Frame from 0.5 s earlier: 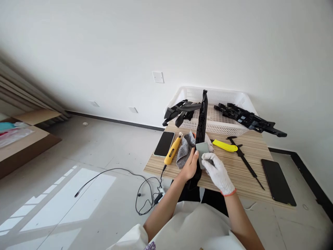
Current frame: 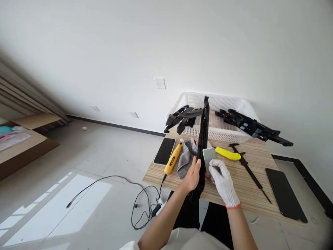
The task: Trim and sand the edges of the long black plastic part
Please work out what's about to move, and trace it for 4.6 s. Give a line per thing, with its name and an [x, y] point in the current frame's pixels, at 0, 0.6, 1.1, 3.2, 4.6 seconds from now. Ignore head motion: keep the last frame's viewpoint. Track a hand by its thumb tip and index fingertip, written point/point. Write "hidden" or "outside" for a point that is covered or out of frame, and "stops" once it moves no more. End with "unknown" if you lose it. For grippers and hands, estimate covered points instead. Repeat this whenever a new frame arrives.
long black plastic part: [202, 144] [204, 141] [202, 142] [203, 134] [205, 145]
grey and white sanding block: [210, 158] [211, 156] [211, 159] [217, 154] [210, 164]
right hand: [211, 164]/[211, 162] [205, 167]/[214, 169] [204, 170]/[213, 172] [210, 166]/[217, 169] [207, 173]/[214, 177]

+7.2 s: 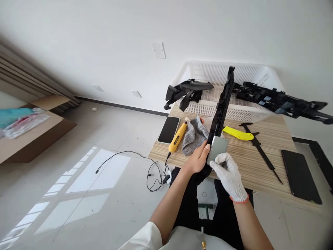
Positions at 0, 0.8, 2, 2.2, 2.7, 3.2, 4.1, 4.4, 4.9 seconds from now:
long black plastic part: [216, 125] [216, 127] [214, 134] [215, 131] [215, 131] [213, 130] [212, 140] [214, 143] [221, 154]
grey and white sanding block: [217, 149] [217, 150] [222, 144] [224, 144] [224, 144] [221, 144] [221, 137] [223, 139] [224, 146]
left hand: [209, 145]/[212, 148] [208, 145]/[211, 142] [210, 147]/[216, 149] [211, 147]/[216, 150] [208, 147]/[213, 149] [208, 146]/[210, 146] [209, 149]/[211, 148] [212, 154]/[213, 150] [214, 167]/[215, 160]
right hand: [211, 162]/[219, 165] [211, 162]/[217, 163] [216, 155]/[219, 149] [217, 154]/[219, 152] [221, 150]/[217, 153] [221, 149]/[219, 153] [234, 140]/[230, 132] [236, 145]/[231, 134] [241, 144]/[245, 137]

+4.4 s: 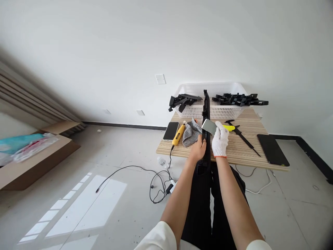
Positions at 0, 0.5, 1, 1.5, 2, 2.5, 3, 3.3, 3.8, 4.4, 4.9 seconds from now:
long black plastic part: [205, 133] [212, 141] [210, 143] [205, 134] [210, 135] [209, 138] [210, 139] [210, 139] [213, 138] [211, 137] [210, 138]
grey and white sanding block: [210, 127] [212, 132] [209, 135] [213, 135] [222, 128] [215, 128] [216, 128] [217, 128] [222, 128] [221, 126] [217, 127]
left hand: [205, 141]/[206, 139] [208, 151]/[209, 147] [209, 149]/[204, 139] [211, 149]/[204, 135] [212, 149]/[208, 137] [212, 150]/[206, 137] [210, 149]/[206, 137] [209, 149]/[206, 137] [211, 149]/[209, 138] [208, 149]/[207, 138] [208, 149]/[205, 138]
right hand: [219, 128]/[216, 123] [222, 127]/[225, 124] [219, 128]/[222, 125] [218, 130]/[223, 126] [220, 129]/[226, 119] [214, 129]/[214, 123] [216, 129]/[218, 122] [217, 129]/[220, 121] [221, 130]/[225, 123] [220, 130]/[225, 122] [213, 131]/[220, 123]

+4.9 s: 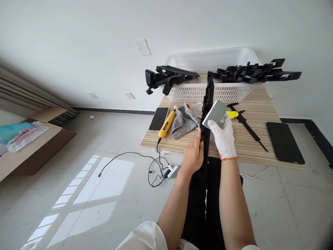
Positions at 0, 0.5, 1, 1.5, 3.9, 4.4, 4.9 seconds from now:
long black plastic part: [205, 128] [204, 123] [204, 117] [202, 126] [203, 126] [203, 125] [206, 132]
grey and white sanding block: [215, 115] [219, 116] [213, 131] [215, 120] [215, 122] [218, 121] [210, 123]
left hand: [202, 143]/[199, 128] [201, 143]/[199, 128] [201, 143]/[199, 128] [200, 142]/[197, 128] [201, 142]/[199, 129] [201, 143]/[201, 136] [201, 142]/[202, 134]
right hand: [210, 121]/[220, 109] [214, 120]/[214, 123] [214, 132]/[213, 123] [223, 118]/[229, 114] [224, 117]/[226, 115] [229, 116]/[233, 115] [219, 118]/[223, 114]

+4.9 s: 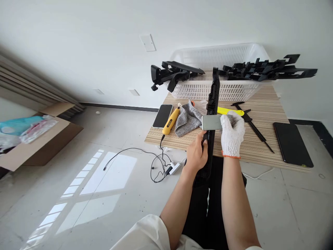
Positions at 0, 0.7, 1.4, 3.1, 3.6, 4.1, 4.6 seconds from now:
long black plastic part: [210, 131] [207, 122] [206, 120] [206, 120] [208, 122] stops
grey and white sanding block: [214, 122] [224, 117] [226, 118] hidden [224, 118] stops
right hand: [224, 117]/[229, 113] [229, 117]/[231, 118] [232, 116]/[235, 121] unknown

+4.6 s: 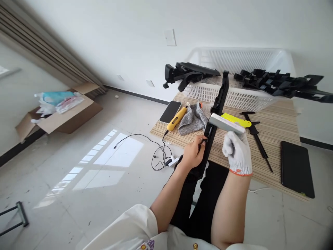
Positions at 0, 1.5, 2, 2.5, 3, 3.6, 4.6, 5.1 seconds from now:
long black plastic part: [212, 126] [210, 137] [211, 133] [210, 135] [205, 132] [210, 137] [214, 133] [213, 130]
grey and white sanding block: [226, 125] [216, 130] [220, 128] [224, 127] [221, 129] [223, 128] [198, 133] [197, 133]
left hand: [203, 143]/[205, 140] [205, 147]/[207, 141] [205, 148]/[207, 141] [205, 149]/[207, 143] [204, 152]/[205, 146] [204, 151]/[206, 147] [205, 157]/[207, 149] unknown

